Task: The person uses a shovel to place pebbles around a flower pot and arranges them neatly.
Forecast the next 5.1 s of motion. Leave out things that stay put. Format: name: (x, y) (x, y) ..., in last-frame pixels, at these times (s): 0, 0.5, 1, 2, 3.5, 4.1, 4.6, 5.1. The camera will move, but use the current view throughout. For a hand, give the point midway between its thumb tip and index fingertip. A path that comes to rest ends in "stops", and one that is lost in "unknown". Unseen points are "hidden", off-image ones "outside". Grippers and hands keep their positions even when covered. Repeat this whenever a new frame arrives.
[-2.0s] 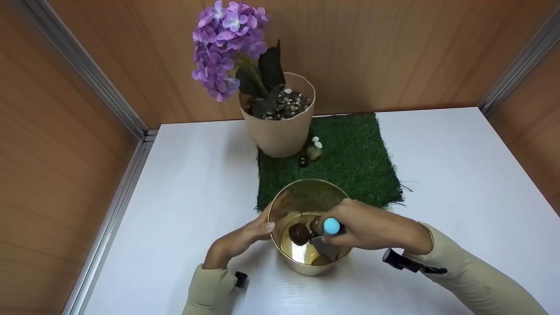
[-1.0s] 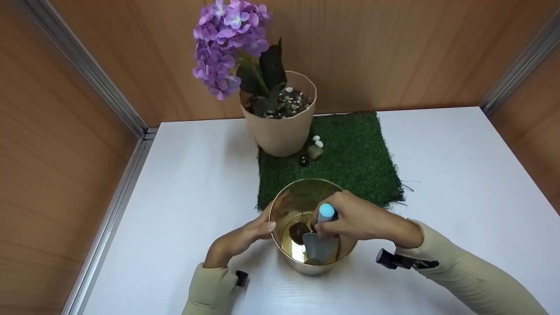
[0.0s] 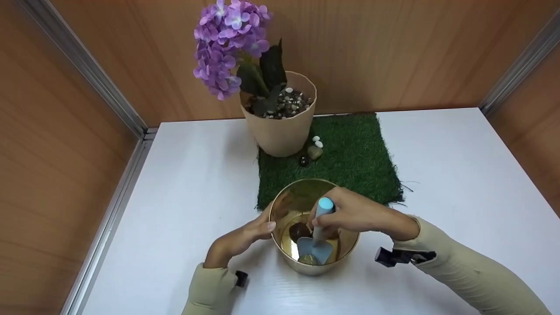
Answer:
small light blue shovel: (318, 233) (319, 226) (325, 223) (334, 220) (349, 196) (369, 160) (365, 157) (352, 164)
olive tan pebble: (307, 260) (305, 257) (305, 256) (311, 254) (319, 224) (335, 176) (329, 163) (321, 166)
right hand: (308, 225) (312, 211) (324, 201) (338, 195) (359, 171) (386, 140) (379, 142) (364, 154)

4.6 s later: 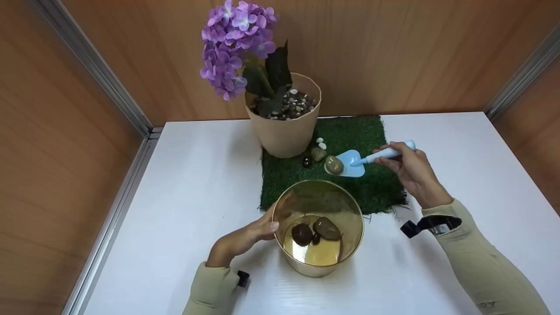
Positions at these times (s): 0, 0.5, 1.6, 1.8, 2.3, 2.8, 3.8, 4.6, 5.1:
small light blue shovel: (369, 159) (356, 166) (371, 159) (381, 158) (384, 177) (350, 200) (315, 213) (315, 233) (316, 232)
olive tan pebble: (333, 164) (325, 167) stops
round dark brown pebble: (302, 234) (302, 234) (302, 234) (302, 234) (302, 234) (302, 234) (302, 234) (303, 259) (304, 259)
right hand: (383, 145) (368, 156) (383, 151) (400, 149) (410, 164) (361, 190) (305, 215) (301, 230) (304, 225)

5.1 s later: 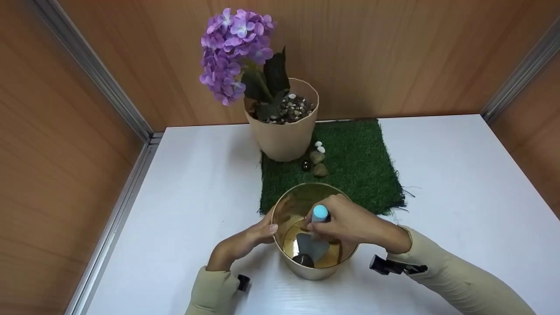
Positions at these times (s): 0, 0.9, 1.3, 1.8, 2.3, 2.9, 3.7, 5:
small light blue shovel: (315, 234) (316, 234) (317, 232) (318, 233) (316, 240) (317, 237) (329, 226) (346, 200)
round dark brown pebble: (303, 261) (303, 261) (303, 261) (305, 261) (309, 263) (307, 261) (311, 257) (322, 223)
right hand: (303, 227) (305, 226) (305, 224) (306, 222) (307, 230) (309, 222) (329, 201) (354, 173)

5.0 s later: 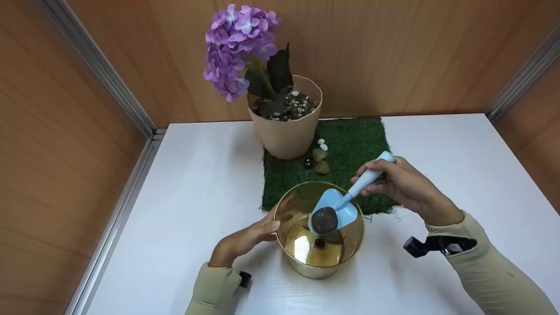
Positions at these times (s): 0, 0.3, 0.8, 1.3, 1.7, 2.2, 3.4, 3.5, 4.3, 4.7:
small light blue shovel: (348, 197) (355, 183) (366, 166) (375, 152) (373, 152) (365, 160) (376, 147) (378, 148) (370, 183) (346, 203)
round dark brown pebble: (325, 220) (329, 201) (338, 179) (345, 159) (345, 154) (339, 161) stops
right hand: (357, 170) (369, 158) (383, 142) (394, 134) (392, 139) (378, 151) (393, 142) (398, 142) (393, 167) (355, 193)

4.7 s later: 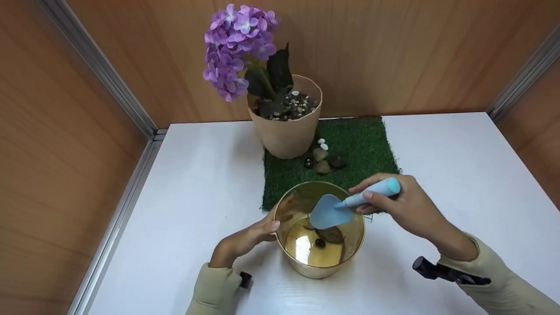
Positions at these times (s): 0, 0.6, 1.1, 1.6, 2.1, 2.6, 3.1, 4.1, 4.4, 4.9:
small light blue shovel: (346, 203) (331, 220) (325, 231) (327, 243) (328, 242) (329, 235) (331, 227) (339, 220) (345, 208) (364, 174)
small black pebble: (320, 243) (320, 243) (320, 243) (318, 250) (316, 257) (314, 265) (307, 263) (309, 254) (312, 239) (329, 191)
right hand: (355, 192) (322, 220) (316, 236) (315, 246) (316, 242) (321, 221) (333, 204) (350, 192) (357, 183) (383, 154)

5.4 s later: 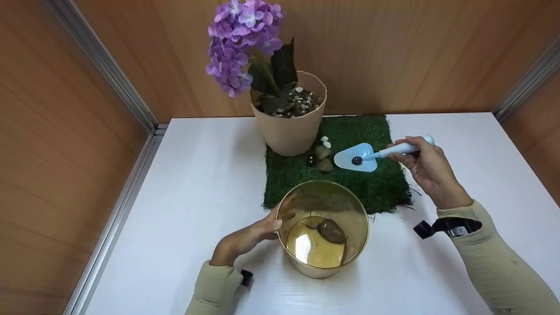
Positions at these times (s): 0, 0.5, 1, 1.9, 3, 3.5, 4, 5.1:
small light blue shovel: (378, 155) (376, 146) (366, 143) (371, 146) (342, 212) (329, 220) (329, 227) (330, 226)
small black pebble: (357, 161) (358, 147) (343, 145) hidden (335, 150) stops
large oval brown pebble: (332, 231) (332, 231) (332, 231) (332, 231) (332, 231) (332, 231) (333, 250) (324, 257)
right hand: (399, 139) (393, 138) (379, 138) (393, 138) (339, 213) (320, 229) (321, 232) (317, 226)

